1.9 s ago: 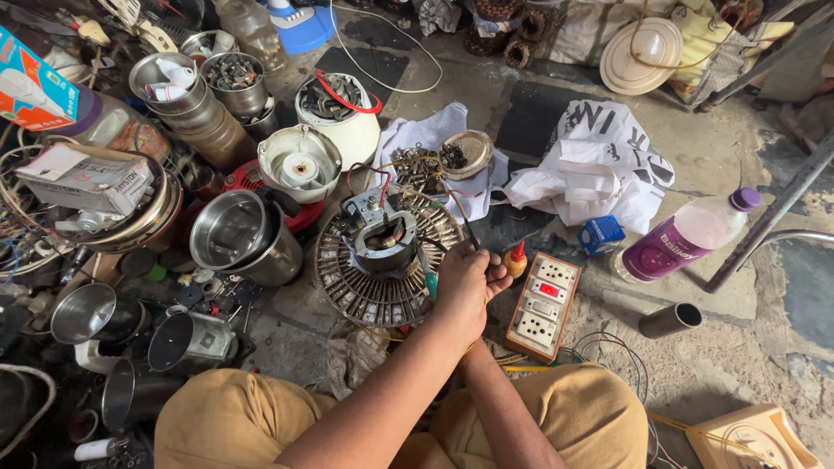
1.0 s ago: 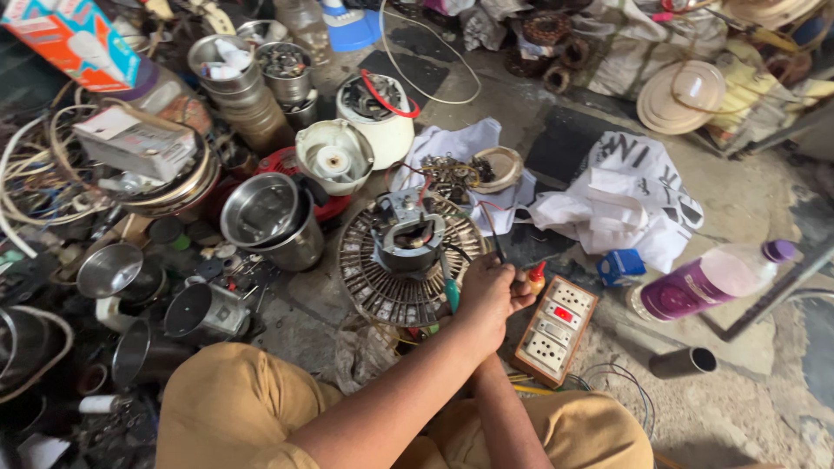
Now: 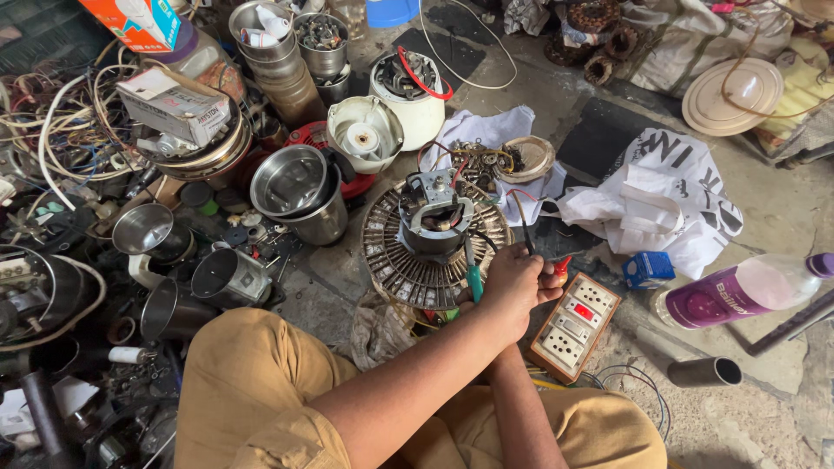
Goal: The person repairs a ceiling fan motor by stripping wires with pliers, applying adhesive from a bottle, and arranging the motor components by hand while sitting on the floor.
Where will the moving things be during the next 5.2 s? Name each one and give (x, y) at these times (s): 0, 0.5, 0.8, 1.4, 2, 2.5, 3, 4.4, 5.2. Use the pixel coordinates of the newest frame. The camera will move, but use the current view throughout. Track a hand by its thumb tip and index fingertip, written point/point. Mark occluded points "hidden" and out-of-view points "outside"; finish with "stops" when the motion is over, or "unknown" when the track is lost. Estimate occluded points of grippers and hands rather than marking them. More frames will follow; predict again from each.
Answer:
left hand: (536, 261)/(530, 252) (535, 259)/(531, 249) (536, 258)/(530, 247) (538, 260)/(531, 252) (538, 259)/(534, 251) (537, 260)/(532, 251) (554, 273)/(555, 270) (534, 281)/(526, 264) (532, 280)/(524, 264)
right hand: (476, 293)/(478, 282) (476, 293)/(478, 283) (476, 294)/(477, 285) (476, 297)/(476, 289) (475, 298)/(474, 291) (475, 298)/(474, 291) (473, 299)/(472, 294) (510, 283)/(498, 270) (523, 284)/(512, 266)

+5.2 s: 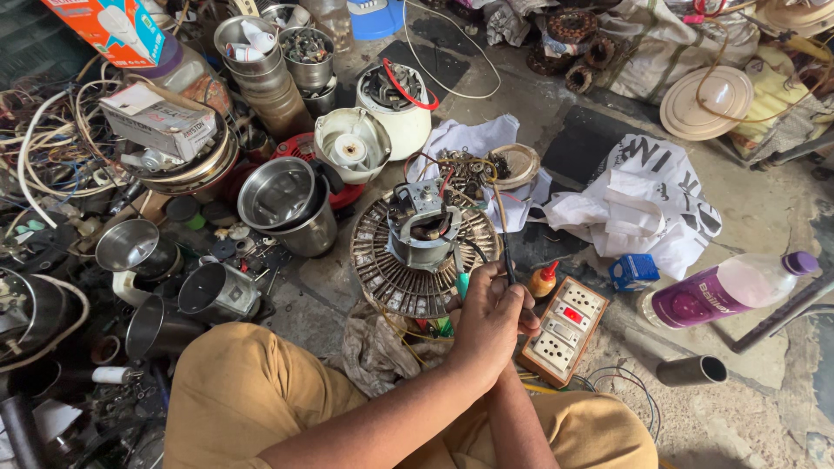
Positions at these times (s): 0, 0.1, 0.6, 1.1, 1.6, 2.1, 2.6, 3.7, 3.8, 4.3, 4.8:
soldering iron with black handle: (508, 261) (508, 261) (508, 261) (510, 261) (512, 263) (509, 265) (509, 264) (396, 272) stops
left hand: (516, 285)/(509, 270) (516, 285)/(509, 269) (516, 285)/(509, 270) (518, 285)/(509, 270) (520, 290)/(512, 272) (517, 291)/(509, 274) (517, 290)/(509, 274) (379, 296)/(382, 287) (381, 295)/(385, 286) stops
right hand: (510, 290)/(498, 273) (512, 291)/(501, 273) (503, 292)/(486, 277) (504, 291)/(491, 275) (514, 294)/(500, 278) (502, 296)/(485, 284) (505, 295)/(488, 281) (460, 312)/(453, 308) stops

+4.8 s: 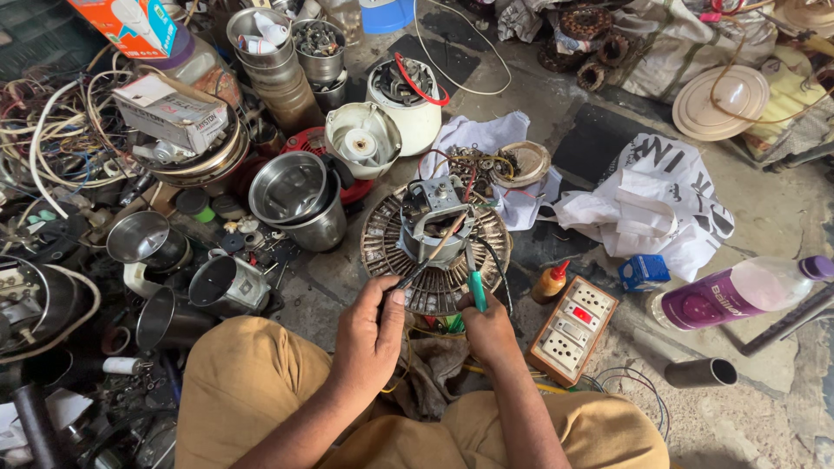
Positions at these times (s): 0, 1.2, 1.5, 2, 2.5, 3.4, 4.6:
soldering iron with black handle: (416, 271) (418, 272) (419, 272) (420, 272) (423, 272) (423, 273) (300, 224)
left hand: (401, 295)/(406, 287) (402, 296)/(404, 288) (402, 297)/(406, 288) (405, 297)/(410, 289) (406, 298)/(409, 289) (406, 300)/(409, 291) (296, 254)/(311, 246)

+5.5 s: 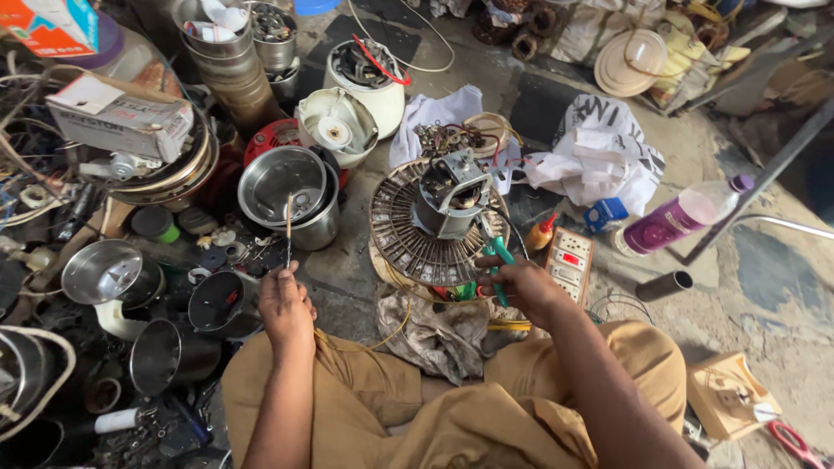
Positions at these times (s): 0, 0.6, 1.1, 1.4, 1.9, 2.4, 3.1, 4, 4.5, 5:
metal electric motor with wire leads: (451, 195) (451, 195) (451, 195) (451, 195) (451, 195) (451, 195) (433, 178) (455, 228) (427, 231) (430, 228)
soldering iron with black handle: (288, 250) (283, 249) (268, 258) (310, 254) (312, 268) (304, 262) stops
green-handled pliers: (498, 258) outside (545, 457) stops
left hand: (285, 271)/(295, 267) (294, 267)/(296, 267) (311, 265)/(315, 263) (307, 274)/(313, 270) (309, 288)/(308, 280) (439, 263)/(410, 217) (457, 201)/(415, 165) (451, 262)/(419, 213) (401, 240)/(410, 211) (417, 243)/(413, 210)
right hand: (497, 276)/(481, 266) outside (725, 396)/(749, 369) (718, 405)/(739, 395) (735, 338)/(747, 336) (615, 300)/(613, 275) (590, 282)/(588, 268) (479, 296)/(470, 293) (483, 261)/(451, 244) (473, 266)/(471, 232)

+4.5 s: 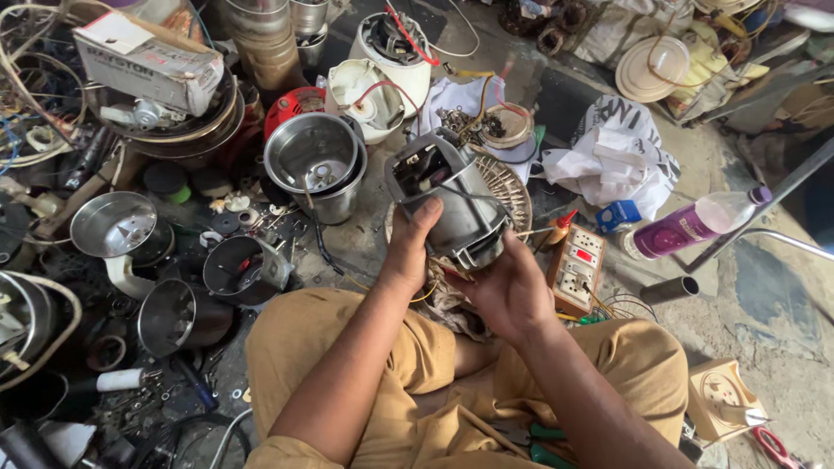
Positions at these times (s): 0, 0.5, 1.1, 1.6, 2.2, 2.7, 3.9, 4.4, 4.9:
metal electric motor with wire leads: (450, 202) (452, 200) (454, 197) (449, 200) (449, 201) (455, 204) (459, 204) (463, 206) (470, 210)
left hand: (432, 204)/(437, 179) (448, 209)/(440, 178) (445, 206)/(442, 176) (438, 203)/(441, 180) (439, 206)/(441, 182) (449, 208)/(444, 179) (459, 213)/(451, 178) (462, 215)/(455, 180) (477, 221)/(451, 184)
right hand: (511, 234)/(475, 217) (497, 240)/(494, 208) (503, 242)/(493, 213) (507, 229)/(490, 214) (503, 239)/(493, 214) (497, 248)/(496, 216) (506, 250)/(481, 227) (511, 247)/(482, 227) (508, 257)/(484, 230)

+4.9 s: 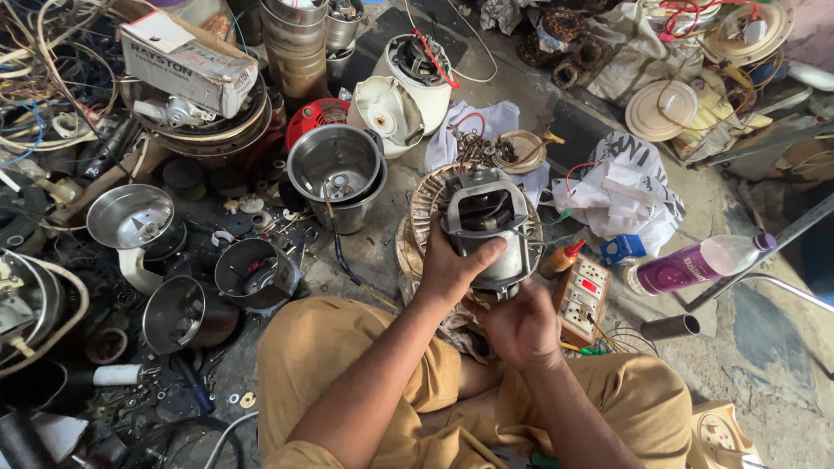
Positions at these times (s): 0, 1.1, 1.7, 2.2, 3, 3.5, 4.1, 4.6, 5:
metal electric motor with wire leads: (487, 232) (484, 233) (485, 237) (478, 233) (464, 232) (503, 171) (508, 190) stops
left hand: (497, 244)/(471, 205) (485, 241)/(475, 206) (489, 244)/(476, 206) (477, 239)/(470, 207) (452, 236)/(451, 208) (523, 197)/(479, 144) (513, 230)/(483, 164) (341, 239)/(321, 224) (301, 235)/(298, 224)
right hand: (522, 281)/(498, 252) (529, 277)/(513, 248) (530, 271)/(501, 249) (513, 284)/(508, 253) (528, 268)/(541, 237) (560, 242)/(563, 238) (548, 245)/(554, 233) (503, 294)/(501, 281) (458, 331)/(451, 311)

